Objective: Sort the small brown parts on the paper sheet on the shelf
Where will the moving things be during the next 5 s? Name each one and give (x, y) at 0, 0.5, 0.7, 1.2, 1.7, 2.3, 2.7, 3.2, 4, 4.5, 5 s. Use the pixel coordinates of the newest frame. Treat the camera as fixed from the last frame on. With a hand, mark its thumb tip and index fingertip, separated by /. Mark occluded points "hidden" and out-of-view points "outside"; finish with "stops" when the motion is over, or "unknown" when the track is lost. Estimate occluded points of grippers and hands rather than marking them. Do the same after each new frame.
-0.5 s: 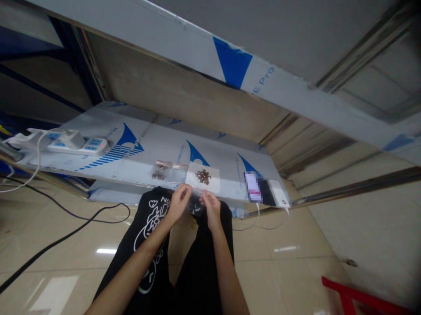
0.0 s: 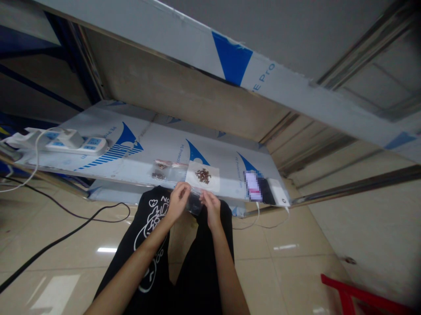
small clear zip bag: (195, 202) (194, 202) (194, 202) (195, 203) (195, 205) (194, 204) (190, 205) (182, 178) (177, 169) stops
left hand: (190, 188)/(192, 193) (191, 188)/(192, 191) (191, 188)/(192, 192) (195, 192)/(195, 192) (195, 191)/(195, 192) (195, 190)/(194, 194) (192, 193)/(190, 198) (169, 187)/(166, 177) (140, 199)/(144, 196) (122, 204)/(126, 201) (129, 203)/(131, 201)
right hand: (204, 193)/(201, 192) (203, 194)/(200, 196) (203, 194)/(200, 196) (199, 195)/(200, 197) (201, 194)/(199, 197) (201, 192)/(201, 198) (194, 197)/(194, 202) (184, 177)/(188, 174) (163, 177)/(167, 167) (174, 180)/(171, 174) (155, 178)/(158, 164)

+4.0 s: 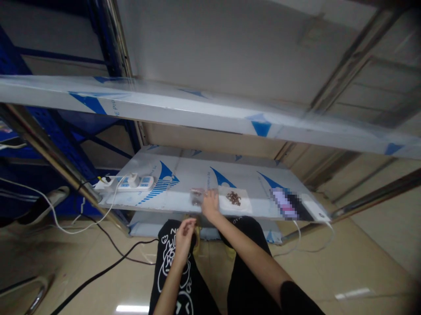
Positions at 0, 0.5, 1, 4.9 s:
left hand: (195, 223)/(195, 221) (181, 229)/(179, 227) (184, 228)/(182, 227) unknown
right hand: (203, 203)/(204, 193) (212, 204)/(208, 199) (198, 204)/(198, 191) unknown

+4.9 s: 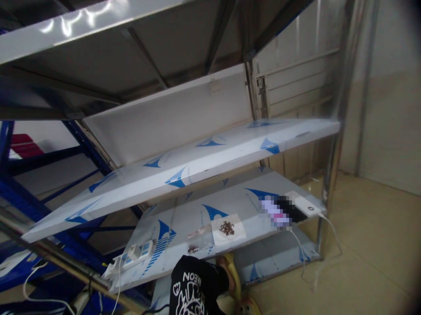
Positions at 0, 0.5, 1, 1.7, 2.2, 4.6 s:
small clear zip bag: hidden hidden (251, 294) (208, 271) (176, 284) (183, 282)

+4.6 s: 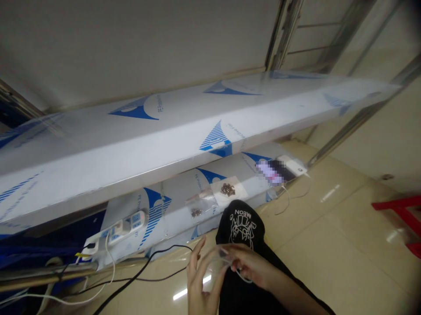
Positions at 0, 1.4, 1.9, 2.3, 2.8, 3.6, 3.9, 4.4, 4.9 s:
small clear zip bag: (222, 258) (219, 272) (225, 274) (224, 277) (224, 280) (215, 290) (218, 285) (223, 280) (221, 258)
left hand: (221, 265)/(215, 250) (208, 280)/(210, 287) (215, 275)/(215, 274) (221, 278)/(220, 274) (217, 278)/(217, 272) (210, 290)/(214, 290) (211, 287)/(215, 291) (208, 272)/(212, 285) (218, 252)/(219, 253)
right hand: (225, 243)/(222, 246) (231, 262)/(230, 269) (232, 267)/(232, 268) (233, 271)/(231, 272) (229, 270)/(230, 273) (217, 285)/(219, 288) (223, 284)/(221, 290) (232, 267)/(236, 279) (222, 250)/(224, 253)

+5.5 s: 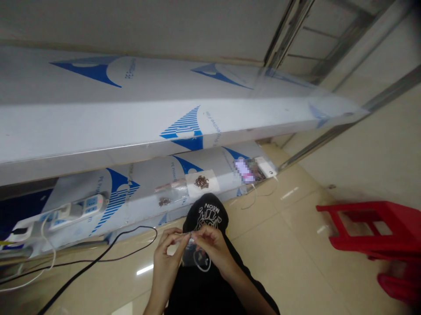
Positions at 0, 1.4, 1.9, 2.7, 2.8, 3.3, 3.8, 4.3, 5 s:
small clear zip bag: (191, 249) (205, 240) (179, 189) stops
small clear zip bag: hidden hidden hidden hidden hidden (163, 197) (182, 240) (211, 235) (214, 241)
left hand: (188, 239)/(186, 241) (198, 226)/(196, 230) (170, 235)/(167, 233) (168, 239)/(167, 238) (165, 241)/(165, 240) (162, 239)/(162, 236) (177, 228)/(182, 222) (207, 233)/(205, 228) (220, 242)/(221, 252)
right hand: (194, 235)/(197, 241) (203, 238)/(200, 238) (183, 190)/(182, 191) (159, 212)/(156, 205) (159, 210)/(157, 208) (161, 201)/(158, 201) (180, 250)/(175, 240) (216, 230)/(211, 229) (223, 246)/(213, 243)

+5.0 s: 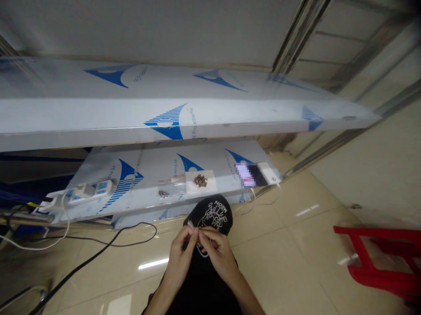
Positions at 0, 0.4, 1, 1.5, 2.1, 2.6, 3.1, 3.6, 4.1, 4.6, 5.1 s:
small clear zip bag: (193, 229) (193, 227) (192, 223) (206, 195) (205, 203) (206, 206) (209, 206) (209, 204) stops
left hand: (198, 230)/(199, 241) (197, 228)/(201, 236) (178, 231)/(182, 227) (171, 253)/(171, 232) (173, 248)/(171, 228) (172, 240)/(170, 232) (170, 240)/(166, 242) (168, 240)/(160, 242) (165, 233)/(157, 236) (167, 234)/(159, 235) (167, 228)/(160, 231)
right hand: (200, 235)/(192, 231) (199, 232)/(195, 228) (197, 218)/(195, 216) (211, 195)/(211, 195) (210, 200)/(209, 200) (210, 204)/(209, 203) (212, 205)/(211, 203) (213, 202)/(212, 201) stops

